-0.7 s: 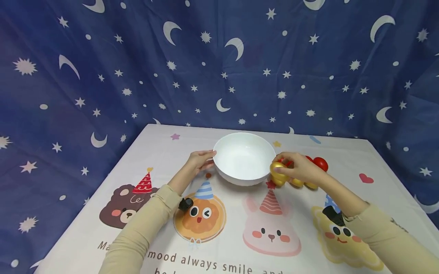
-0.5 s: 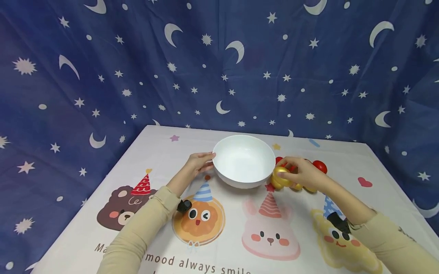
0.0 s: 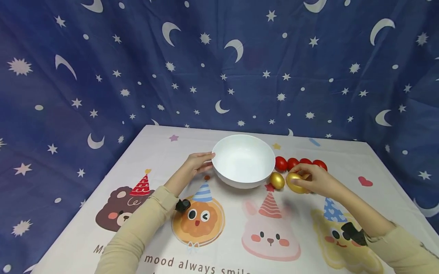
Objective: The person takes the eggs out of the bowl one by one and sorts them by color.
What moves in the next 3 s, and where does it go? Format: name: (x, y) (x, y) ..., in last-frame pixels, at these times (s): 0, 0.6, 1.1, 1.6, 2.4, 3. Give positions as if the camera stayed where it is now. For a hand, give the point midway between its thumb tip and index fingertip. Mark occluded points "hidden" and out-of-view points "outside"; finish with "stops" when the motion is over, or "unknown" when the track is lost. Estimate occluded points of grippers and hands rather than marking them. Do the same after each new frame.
golden egg: (296, 182) (311, 186) (319, 186) (328, 182) (327, 180) hidden
right hand: (289, 179) (302, 181) (311, 180) (320, 178) (322, 175) unknown

